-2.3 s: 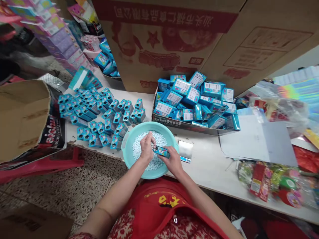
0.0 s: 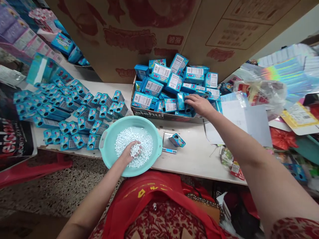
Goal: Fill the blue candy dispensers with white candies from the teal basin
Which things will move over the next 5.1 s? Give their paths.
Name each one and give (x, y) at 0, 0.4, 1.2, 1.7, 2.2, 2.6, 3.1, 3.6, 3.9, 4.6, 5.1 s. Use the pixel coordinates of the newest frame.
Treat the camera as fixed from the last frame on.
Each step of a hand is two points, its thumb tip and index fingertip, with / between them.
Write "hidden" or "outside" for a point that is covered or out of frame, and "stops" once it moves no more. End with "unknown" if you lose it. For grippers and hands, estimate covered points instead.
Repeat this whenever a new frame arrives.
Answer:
blue candy dispenser: (189, 104) (200, 100) (140, 147) (139, 147) (139, 149) (139, 150) (140, 148) (148, 146) (148, 146) (142, 146) (137, 150)
left hand: (138, 142)/(139, 143) (132, 139)/(134, 140) (127, 129)/(129, 133) (127, 128)/(131, 133) (127, 131)/(130, 132) (128, 131)/(130, 132) (136, 134)/(138, 135) (139, 154)/(133, 148) (153, 153)/(153, 154) (125, 136)/(127, 141) (124, 130)/(126, 136)
right hand: (191, 104)/(185, 103) (200, 104)/(202, 92) (139, 150)/(141, 143) (137, 151)/(139, 143) (137, 152)/(139, 144) (137, 153)/(139, 145) (138, 151)/(139, 144) (147, 149)/(150, 143) (147, 148)/(150, 142) (141, 149)/(143, 143) (135, 151)/(138, 145)

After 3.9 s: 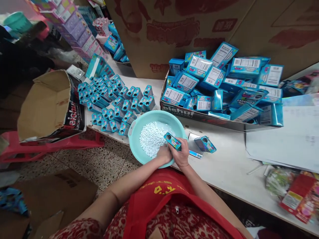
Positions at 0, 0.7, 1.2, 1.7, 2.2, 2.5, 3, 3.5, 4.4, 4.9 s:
blue candy dispenser: (172, 141) (166, 140) (162, 142) (162, 141) (164, 140) (164, 141) (167, 144) (168, 142) (234, 163) (229, 163)
left hand: (174, 150)/(174, 151) (152, 127)/(152, 132) (152, 121)/(153, 127) (154, 119)/(155, 125) (158, 119)/(156, 124) (159, 120)/(157, 125) (155, 118)/(152, 123) (163, 124)/(162, 128) (177, 133)/(179, 131) (173, 141)/(172, 136)
right hand: (170, 143)/(175, 138) (164, 142)/(167, 137) (159, 143)/(162, 138) (160, 143)/(163, 136) (161, 142)/(164, 136) (160, 142)/(163, 137) (164, 147)/(168, 140) (163, 145)/(167, 139) (232, 162)/(241, 166) (211, 155)/(227, 155)

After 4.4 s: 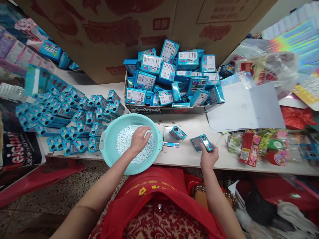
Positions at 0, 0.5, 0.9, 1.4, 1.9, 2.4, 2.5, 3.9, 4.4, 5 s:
blue candy dispenser: (178, 133) (178, 133) (179, 133) (145, 144) (140, 145) (141, 145) (141, 144) (177, 134) stops
left hand: (151, 132)/(153, 130) (151, 141)/(150, 136) (142, 153)/(142, 153) (122, 130)/(124, 137) (122, 130)/(127, 137) (124, 130)/(129, 137) (125, 130)/(130, 137) (141, 146)/(141, 144) (141, 141)/(142, 139) (145, 137)/(145, 136)
right hand: (201, 143)/(209, 143) (184, 143)/(196, 138) (177, 134)/(184, 130) (145, 146)/(145, 139) (140, 149)/(140, 141) (141, 147)/(140, 141) (141, 147)/(141, 140) (184, 149)/(187, 145) (183, 156)/(184, 154) (183, 158)/(183, 158)

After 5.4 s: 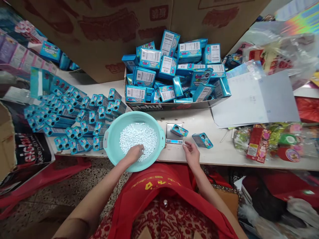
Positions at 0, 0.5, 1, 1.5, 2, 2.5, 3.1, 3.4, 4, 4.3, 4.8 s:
blue candy dispenser: (179, 131) (180, 132) (156, 138) (154, 138) (178, 131) (177, 131) (177, 131) (177, 131) (133, 109) (97, 82) (104, 90)
blue candy dispenser: (202, 140) (202, 140) (202, 140) (202, 140) (202, 140) (202, 140) (202, 140) (202, 140) (202, 140) (201, 142) (178, 131)
left hand: (141, 153)/(143, 152) (140, 132)/(140, 138) (133, 120)/(140, 130) (127, 123)/(134, 125) (138, 136)/(137, 139) (139, 133)/(139, 135) (147, 123)/(147, 123) (175, 128)/(176, 121) (131, 111)/(125, 104) (97, 85)/(90, 79) (108, 104)/(108, 103)
right hand: (184, 144)/(185, 142) (178, 136)/(184, 129) (155, 142)/(157, 135) (154, 143)/(156, 136) (178, 133)/(181, 129) (184, 152)/(186, 149) (187, 156)/(189, 154) (190, 158)/(191, 157) (194, 147)/(217, 144) (197, 140)/(204, 140) (176, 132)/(180, 128)

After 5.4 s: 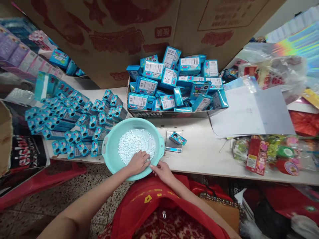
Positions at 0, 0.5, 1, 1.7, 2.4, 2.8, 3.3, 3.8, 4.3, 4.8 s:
blue candy dispenser: (178, 139) (178, 139) (178, 139) (151, 149) (178, 139) stops
left hand: (149, 161)/(148, 160) (137, 147)/(137, 150) (135, 137)/(136, 140) (135, 131)/(137, 139) (141, 151)/(141, 147) (139, 146)/(139, 144) (141, 145)/(142, 144) (144, 137)/(146, 138) (158, 133)/(159, 133) (141, 155)/(140, 155)
right hand: (150, 166)/(153, 168) (163, 163)/(165, 165) (179, 146)/(189, 139) (149, 153)/(151, 146) (177, 142)/(181, 137) (180, 148)/(187, 139) (185, 157)/(188, 155) (187, 161)/(188, 161) (188, 164)/(189, 163) (183, 152)/(190, 146)

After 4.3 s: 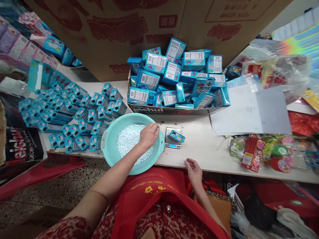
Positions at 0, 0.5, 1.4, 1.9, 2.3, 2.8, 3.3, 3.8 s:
blue candy dispenser: (176, 137) (176, 137) (154, 142) (153, 140) (95, 132) (64, 122) hidden hidden
blue candy dispenser: (156, 63) (156, 63) (156, 63) (156, 63) (156, 63) (156, 63) (155, 67) (176, 91)
left hand: (158, 129)/(159, 129) (140, 150)/(139, 151) (143, 141)/(148, 137) (137, 148)/(137, 134) (98, 134)/(91, 128) (69, 121)/(63, 122) (108, 138)/(113, 134) (134, 150)/(131, 144)
right hand: (186, 160)/(187, 160) (182, 148)/(189, 143) (151, 145)/(153, 138) (149, 145)/(153, 137) (151, 143)/(154, 134) (166, 129)/(168, 125) (151, 66)/(158, 59) (166, 99)/(178, 92)

